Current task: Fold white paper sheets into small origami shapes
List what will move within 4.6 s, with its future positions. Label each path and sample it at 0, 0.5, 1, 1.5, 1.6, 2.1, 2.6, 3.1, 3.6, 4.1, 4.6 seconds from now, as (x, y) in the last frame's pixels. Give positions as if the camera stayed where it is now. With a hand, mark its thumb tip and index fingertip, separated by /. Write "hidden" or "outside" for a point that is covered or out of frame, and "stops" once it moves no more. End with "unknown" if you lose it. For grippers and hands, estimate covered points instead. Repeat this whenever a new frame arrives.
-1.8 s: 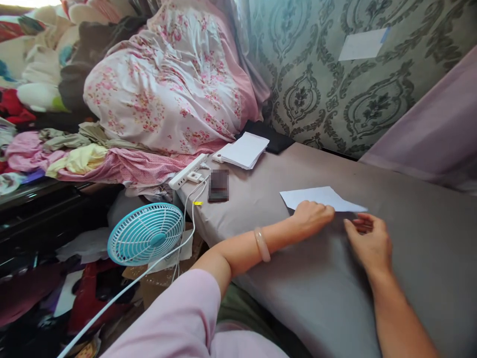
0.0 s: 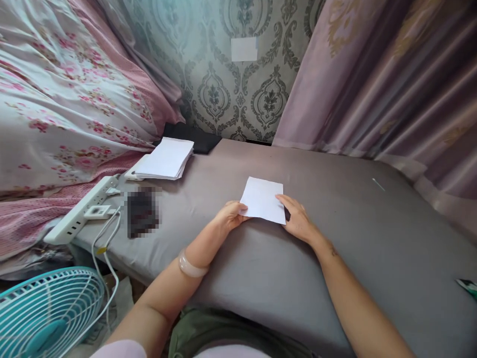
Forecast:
white paper sheet: (263, 199) (269, 198) (270, 196) (270, 199) (270, 197) (270, 196) (263, 198) (269, 207) (271, 203) stops
left hand: (249, 206)/(251, 201) (242, 208)/(245, 198) (247, 198)/(245, 198) (254, 201)/(261, 195) (265, 209)/(270, 204) (269, 214)/(273, 205) (258, 192)/(258, 197) (246, 206)/(258, 198) (257, 209)/(257, 211) (257, 201)/(254, 207) (257, 202)/(253, 207)
right hand: (284, 216)/(276, 197) (281, 212)/(275, 206) (279, 205)/(286, 216) (283, 207)/(279, 200) (283, 208)/(273, 204) (278, 213)/(273, 212) (287, 197)/(286, 198) (281, 208)/(278, 207) (290, 217)/(281, 214) (281, 206)/(283, 213) (279, 207)/(283, 214)

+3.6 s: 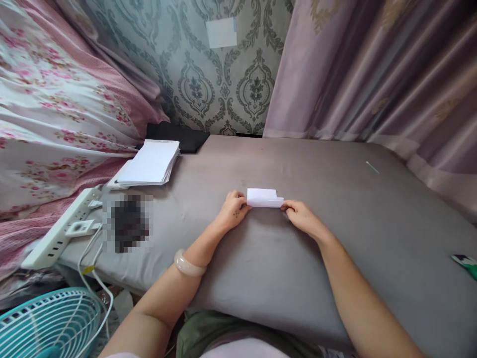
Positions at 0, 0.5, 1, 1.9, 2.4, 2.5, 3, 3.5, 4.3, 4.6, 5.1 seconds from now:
right hand: (285, 211)/(275, 208) (275, 200)/(277, 207) (273, 201)/(278, 208) (279, 215)/(272, 214) (283, 217)/(267, 199) (280, 216)/(267, 205) (275, 219)/(265, 201) (273, 221)/(259, 199) (273, 199)/(275, 209) stops

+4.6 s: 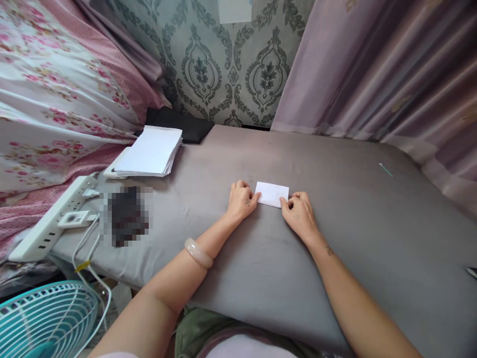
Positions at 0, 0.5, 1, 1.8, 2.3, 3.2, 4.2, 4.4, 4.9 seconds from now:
left hand: (259, 194)/(253, 201) (257, 192)/(253, 200) (257, 194)/(252, 201) (261, 195)/(264, 199) (259, 200)/(263, 197) (259, 201)/(259, 201) (259, 210)/(258, 210) (259, 206)/(258, 208) (259, 202)/(257, 205)
right hand: (282, 199)/(285, 208) (283, 201)/(286, 209) (282, 201)/(286, 209) (282, 204)/(275, 202) (257, 216)/(263, 201) (287, 205)/(295, 187) (281, 204)/(278, 207) (280, 199)/(280, 206) (281, 197)/(283, 204)

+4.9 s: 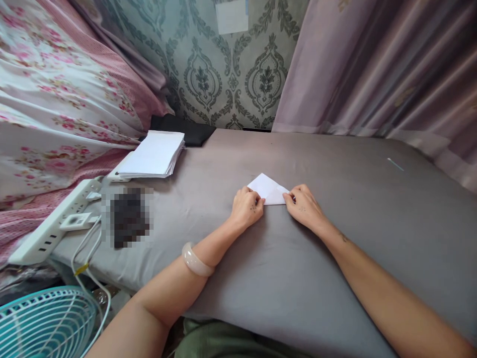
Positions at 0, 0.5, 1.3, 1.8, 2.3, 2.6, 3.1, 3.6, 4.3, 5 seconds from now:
white paper sheet: (268, 190) (268, 191) (268, 190) (270, 190) (273, 190) (270, 190) (271, 195) (267, 199) (275, 197) (279, 195)
left hand: (263, 200)/(261, 204) (264, 202)/(261, 205) (263, 202)/(260, 200) (263, 202)/(272, 196) (263, 202)/(271, 195) (256, 193)/(249, 186) (254, 200)/(253, 195) (258, 214)/(265, 207) (267, 210)/(271, 212) (274, 204)/(264, 205)
right hand: (286, 195)/(288, 202) (285, 196)/(290, 203) (285, 197)/(290, 202) (288, 199)/(285, 198) (268, 217)/(272, 202) (270, 216)/(273, 202) (281, 202)/(279, 201) (278, 202)/(270, 202) (288, 215)/(274, 213) (298, 220)/(279, 222)

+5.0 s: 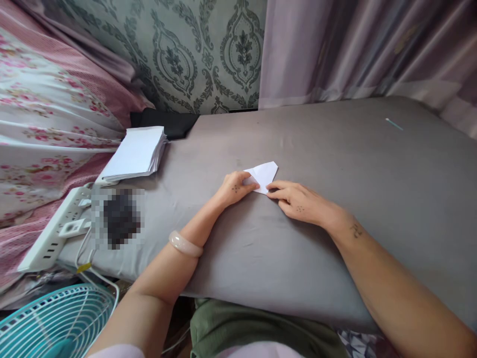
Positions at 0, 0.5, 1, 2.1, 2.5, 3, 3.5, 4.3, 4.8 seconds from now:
left hand: (259, 186)/(250, 189) (260, 188)/(252, 189) (262, 188)/(258, 188) (262, 187)/(255, 189) (257, 184)/(250, 181) (254, 178)/(249, 181) (253, 177)/(249, 180) (263, 197)/(256, 188) (255, 195)/(246, 181)

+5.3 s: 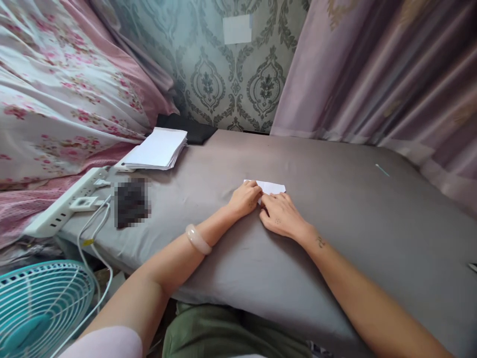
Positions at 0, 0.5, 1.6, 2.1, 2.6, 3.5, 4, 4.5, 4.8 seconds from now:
left hand: (261, 194)/(263, 196) (268, 203)/(265, 203) (267, 203)/(264, 200) (250, 186)/(257, 177) (255, 186)/(254, 188) (250, 186)/(255, 190) (245, 187)/(248, 196) (245, 197)/(248, 196) (261, 197)/(251, 199)
right hand: (266, 209)/(262, 208) (287, 199)/(279, 200) (268, 188)/(268, 186) (266, 190)/(262, 190) (283, 194)/(280, 194) (290, 196)/(279, 196) (299, 206)/(281, 201) (298, 207)/(283, 204) (267, 201)/(274, 189)

